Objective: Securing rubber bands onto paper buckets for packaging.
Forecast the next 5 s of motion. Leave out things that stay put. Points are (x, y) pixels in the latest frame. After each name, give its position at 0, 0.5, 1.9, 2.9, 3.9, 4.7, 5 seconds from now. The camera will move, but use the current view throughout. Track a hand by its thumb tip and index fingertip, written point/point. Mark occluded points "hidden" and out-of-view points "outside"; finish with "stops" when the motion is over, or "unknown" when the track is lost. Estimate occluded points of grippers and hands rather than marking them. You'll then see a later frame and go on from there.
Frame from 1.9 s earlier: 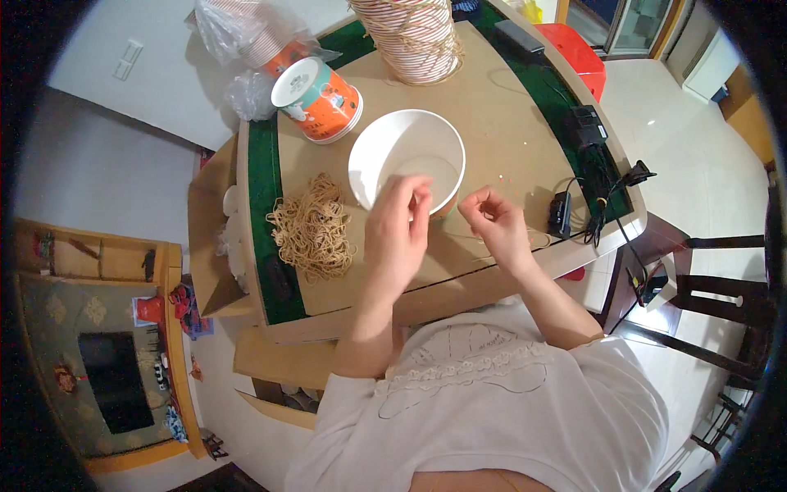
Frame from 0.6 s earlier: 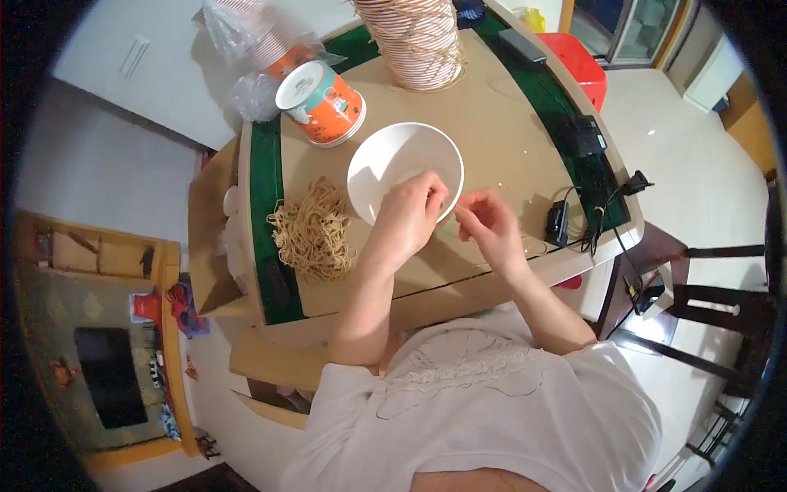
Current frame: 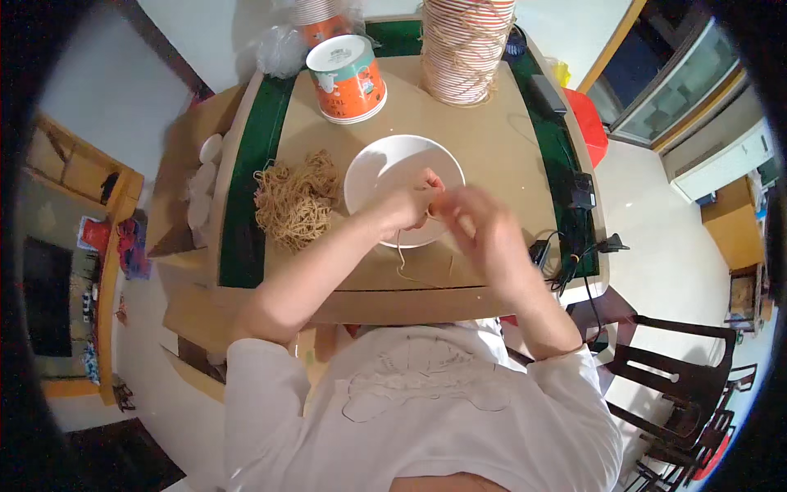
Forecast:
orange paper bucket with white interior: (403, 184) (406, 183) (414, 180) (414, 180) (417, 187) (422, 182) (415, 181)
piece of tan twine: (402, 246) (446, 214) (432, 234) (441, 226) (437, 206) (431, 232) (431, 226)
left hand: (442, 190)/(445, 196) (442, 192)/(439, 186) (449, 199)/(449, 198) (442, 192)/(443, 195) (434, 174)/(428, 167) (438, 206)/(437, 204) (441, 210)/(439, 207)
right hand: (446, 220)/(442, 208) (453, 199)/(455, 192) (459, 206)/(457, 194) (453, 207)/(457, 200) (448, 210)/(451, 206) (455, 214)/(460, 210) (456, 215)/(461, 209)

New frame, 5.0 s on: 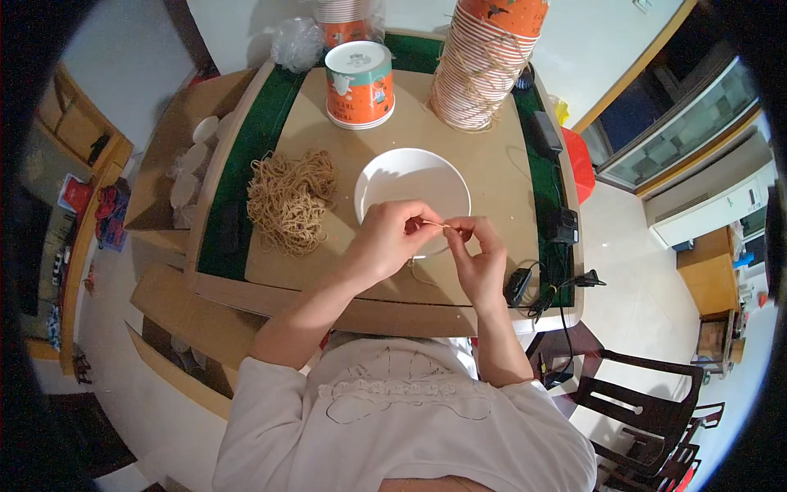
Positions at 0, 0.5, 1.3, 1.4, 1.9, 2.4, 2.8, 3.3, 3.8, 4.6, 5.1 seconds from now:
orange paper bucket with white interior: (412, 196) (408, 195) (426, 212) (427, 218) (452, 205) (452, 203) (452, 203) (452, 197) (443, 180) stops
piece of tan twine: (423, 241) (432, 248) (422, 238) (413, 236) (435, 225) (416, 227) (431, 226) (437, 211) (430, 191) stops
left hand: (435, 226)/(433, 223) (453, 233)/(448, 232) (356, 244)/(354, 244) (360, 245)/(358, 245) (412, 230)/(427, 237) (409, 243)/(421, 247) (412, 268)/(417, 264) (442, 245)/(445, 238) (440, 231)/(445, 221) (447, 252)/(447, 248) (450, 227)/(456, 218)
right hand: (447, 233)/(452, 228) (452, 240)/(456, 233) (482, 221)/(482, 218) (480, 204)/(476, 194) (455, 154)/(443, 140) (444, 293)/(436, 290) (499, 271)/(501, 267) (456, 258)/(453, 252) (455, 245)/(453, 235) (450, 259)/(452, 256) (454, 240)/(453, 240)

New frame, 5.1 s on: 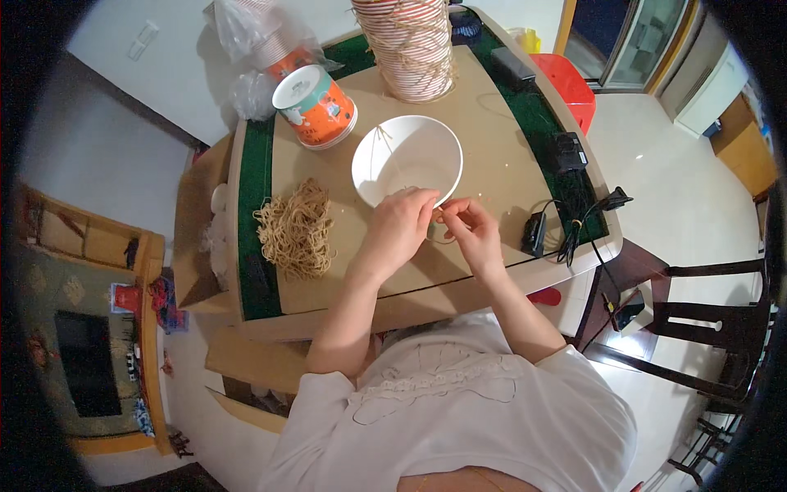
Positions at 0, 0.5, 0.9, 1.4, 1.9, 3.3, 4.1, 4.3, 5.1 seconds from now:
orange paper bucket with white interior: (407, 162) (396, 169) (397, 170) (397, 179) (399, 162) (394, 163) (373, 195) stops
piece of tan twine: (401, 178) (392, 178) (429, 230) (399, 206) (389, 182) (380, 173) (350, 213) (349, 210) (342, 205)
left hand: (430, 202)/(435, 191) (429, 204)/(435, 197) (427, 195)/(426, 191) (394, 162)/(391, 149) (435, 215)/(429, 200) (434, 208)/(428, 207) (420, 183)/(425, 191) (425, 189)/(429, 191) (420, 197)/(425, 192)
right hand: (446, 212)/(447, 212) (443, 208)/(444, 211) (453, 202)/(456, 194) (437, 192)/(440, 190) (445, 188)/(447, 189) (444, 190)/(443, 191) (438, 198)/(434, 185) (438, 197)/(432, 184) (435, 195)/(436, 195)

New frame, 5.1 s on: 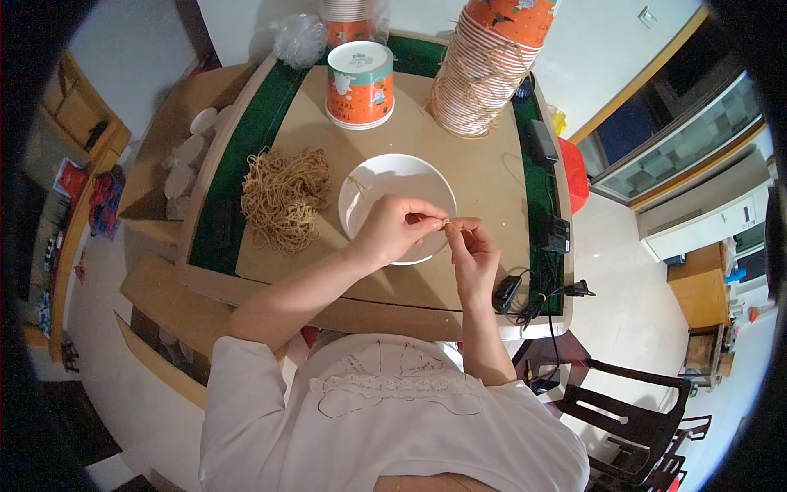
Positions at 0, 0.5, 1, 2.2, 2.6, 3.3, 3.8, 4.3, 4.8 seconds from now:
orange paper bucket with white interior: (397, 203) (397, 202) (398, 211) (397, 220) (425, 252) (424, 253) (434, 263) outside outside
piece of tan twine: (364, 197) (366, 201) (363, 200) (360, 204) (426, 193) (363, 248) (369, 257) (440, 121) outside
left hand: (439, 224)/(443, 220) (438, 220)/(438, 215) (435, 206)/(434, 202) (463, 202)/(460, 208) (400, 184)/(399, 182) (382, 207)/(385, 216) (390, 230)/(392, 247) outside outside
right hand: (448, 227)/(449, 227) (445, 226)/(449, 223) (445, 226)/(446, 227) (461, 233)/(466, 223) (480, 213)/(478, 205) (470, 211)/(468, 218) (465, 250)/(455, 232) outside (572, 25)/(564, 12)

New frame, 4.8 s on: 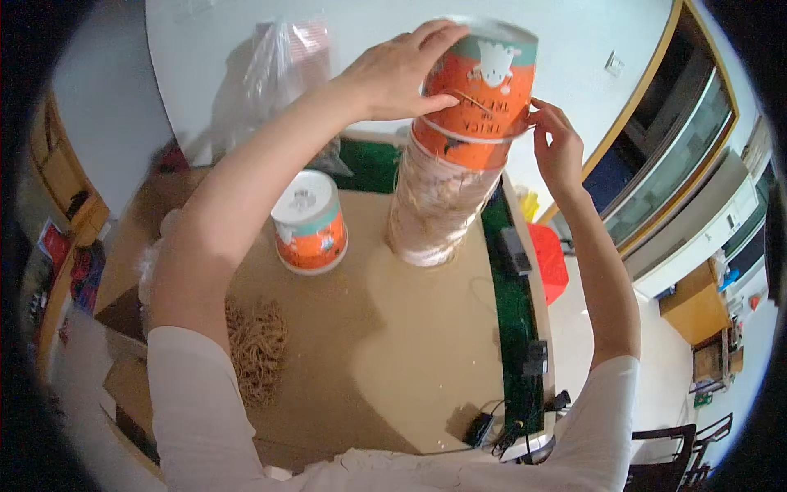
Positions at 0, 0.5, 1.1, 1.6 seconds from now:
orange paper bucket with white interior: (480, 81) (473, 108) stops
short stack of orange paper buckets: (309, 223) (309, 223) (315, 210) (317, 304)
left hand: (451, 84)/(467, 27) (338, 101)/(331, 65) (282, 217)/(291, 199) (280, 327)/(261, 298)
right hand: (545, 125)/(536, 109) (578, 114)/(577, 77) (356, 228)/(354, 184) (429, 271)/(408, 247)

